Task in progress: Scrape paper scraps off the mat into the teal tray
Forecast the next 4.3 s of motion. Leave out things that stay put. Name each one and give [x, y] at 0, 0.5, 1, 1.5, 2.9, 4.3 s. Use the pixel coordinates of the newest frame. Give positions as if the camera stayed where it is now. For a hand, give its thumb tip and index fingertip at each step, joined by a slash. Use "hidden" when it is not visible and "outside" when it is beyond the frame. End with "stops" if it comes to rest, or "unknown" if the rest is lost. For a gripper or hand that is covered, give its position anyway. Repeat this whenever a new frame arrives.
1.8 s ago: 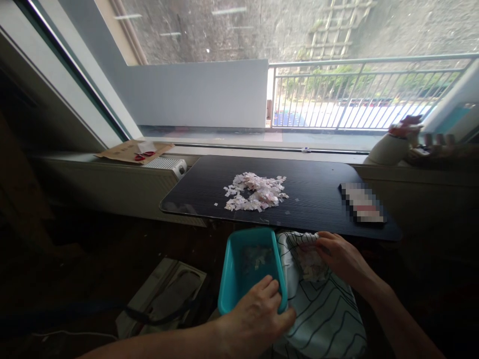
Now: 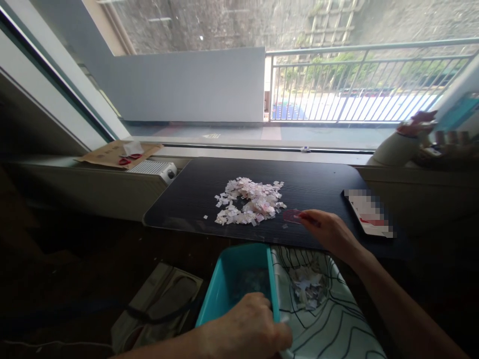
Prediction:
teal plastic tray: [239, 287] [254, 289] [263, 287] stops
translucent pink plastic scraper: [294, 216] [297, 213] [291, 236] [293, 238] [286, 215] [284, 230]
bin with white line-patterned cover: [320, 304] [330, 299] [342, 303] [342, 301] [339, 296] [339, 300]
left hand: outside/[270, 351] outside/[275, 350] [300, 357]/[292, 351] outside/[294, 352] [291, 344]/[273, 341] outside/[293, 350]
right hand: [301, 219]/[298, 218] [307, 217]/[301, 217] [305, 240]/[298, 241] [305, 236]/[302, 238] [295, 216]/[290, 218] [299, 231]/[293, 233]

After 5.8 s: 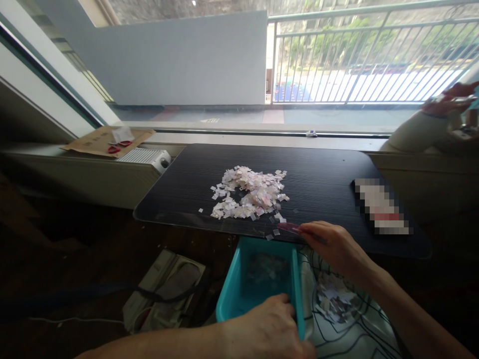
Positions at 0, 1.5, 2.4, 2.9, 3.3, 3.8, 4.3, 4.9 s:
teal plastic tray: [261, 282] [251, 281] [251, 280] [249, 280] [248, 281] [253, 285] [257, 283] [260, 281]
translucent pink plastic scraper: [290, 229] [303, 215] [318, 223] [324, 234] [326, 233] [309, 210] [287, 214] [299, 220]
bin with white line-patterned cover: [344, 304] [333, 304] [335, 305] [333, 306] [333, 308] [338, 307] [340, 305] [343, 302]
left hand: [294, 355]/outside outside/[280, 353] outside/[282, 353] [284, 357]/[280, 346] outside/[282, 352] outside/[283, 357] [290, 356]/[289, 358] [294, 350]/[291, 355]
right hand: [304, 237]/[297, 236] [315, 221]/[309, 222] [332, 227]/[325, 230] [337, 236]/[329, 238] [341, 239]/[333, 237] [322, 215]/[316, 213] [299, 221]/[291, 219] [312, 228]/[305, 227]

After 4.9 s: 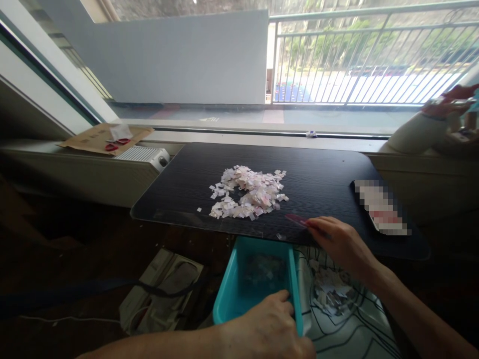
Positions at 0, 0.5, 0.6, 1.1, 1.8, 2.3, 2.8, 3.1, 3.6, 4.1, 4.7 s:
translucent pink plastic scraper: [298, 220] [299, 222] [294, 232] [291, 220] [292, 219] [288, 215] [279, 210] [285, 223] [285, 241] [287, 228] [286, 232]
left hand: [291, 351]/[289, 356] [289, 353]/[289, 356] [289, 355]/[288, 357] [288, 353]/[288, 357] [288, 353]/[288, 354] [285, 352]/[286, 354] [285, 351]/[287, 355] [284, 354]/[286, 355] [285, 350]/[285, 353] outside/[281, 356] [289, 358]/[282, 352]
right hand: [311, 229]/[304, 227] [314, 229]/[307, 229] [310, 233]/[303, 233] [303, 227]/[296, 228] [303, 220]/[297, 222] [300, 219]/[292, 222] [292, 215]/[285, 218] [299, 227]/[292, 229] [300, 241]/[293, 244] [301, 234]/[294, 236] [301, 236]/[295, 238]

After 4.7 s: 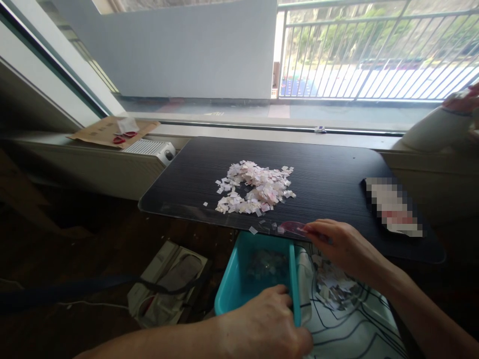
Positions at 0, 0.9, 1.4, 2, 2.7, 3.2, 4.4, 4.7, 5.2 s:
translucent pink plastic scraper: [293, 228] [288, 232] [290, 232] [292, 229] [276, 213] [277, 213] [285, 228] [290, 232] [299, 225]
bin with white line-patterned cover: [344, 299] [343, 298] [342, 298] [343, 298] [338, 296] [332, 292] [335, 295] stops
right hand: [309, 233]/[303, 235] [303, 234]/[297, 238] [304, 233]/[297, 236] [304, 234]/[302, 238] [290, 217]/[287, 220] [289, 219]/[283, 220] [297, 230]/[296, 235] [305, 234]/[305, 240] [304, 227]/[307, 236]

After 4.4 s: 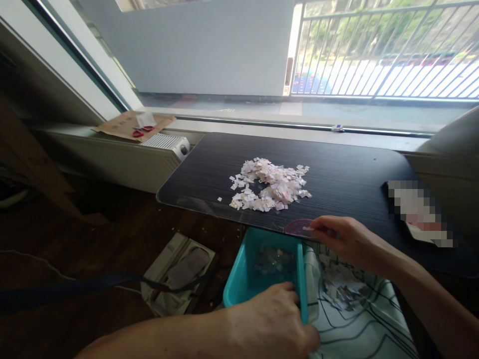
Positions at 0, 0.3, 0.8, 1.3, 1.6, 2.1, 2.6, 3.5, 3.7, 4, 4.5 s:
translucent pink plastic scraper: [300, 227] [304, 232] [314, 225] [296, 223] [294, 223] [295, 221] [285, 222] [285, 207] [280, 219] [283, 214] [278, 225]
bin with white line-patterned cover: [352, 299] [353, 300] [354, 301] [351, 300] [352, 300] [353, 299] [351, 300] [342, 291] stops
left hand: outside/[295, 345] outside/[294, 344] outside/[295, 345] outside/[294, 344] outside/[295, 344] outside/[295, 344] outside/[294, 342] [292, 343]/[285, 333] unknown
right hand: [313, 230]/[311, 236] [321, 235]/[320, 241] [320, 228]/[323, 237] [310, 225]/[311, 232] [305, 226]/[305, 232] [304, 225]/[304, 230] [299, 225]/[297, 230] [297, 214]/[292, 216] [293, 221]/[288, 224] [297, 217]/[290, 220] [293, 223]/[287, 227]

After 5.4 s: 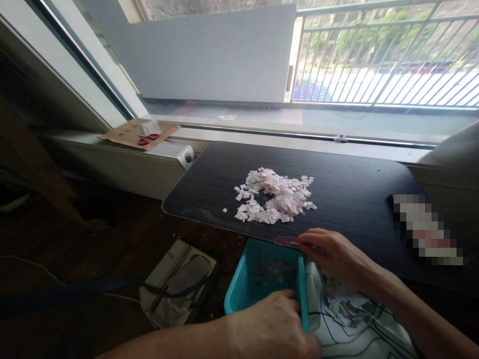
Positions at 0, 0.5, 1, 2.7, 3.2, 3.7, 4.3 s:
teal plastic tray: [268, 279] [254, 281] [239, 282] hidden hidden hidden [246, 279]
translucent pink plastic scraper: [287, 241] [323, 200] [320, 198] [324, 211] [331, 222] [335, 232] [335, 232]
bin with white line-patterned cover: [353, 310] [337, 307] [322, 304] hidden hidden hidden [326, 302]
right hand: [301, 243]/[296, 248] [334, 206]/[330, 205] [333, 205]/[326, 205] [336, 215]/[327, 207] [343, 223]/[331, 215] [349, 232]/[336, 224] [347, 235]/[334, 229]

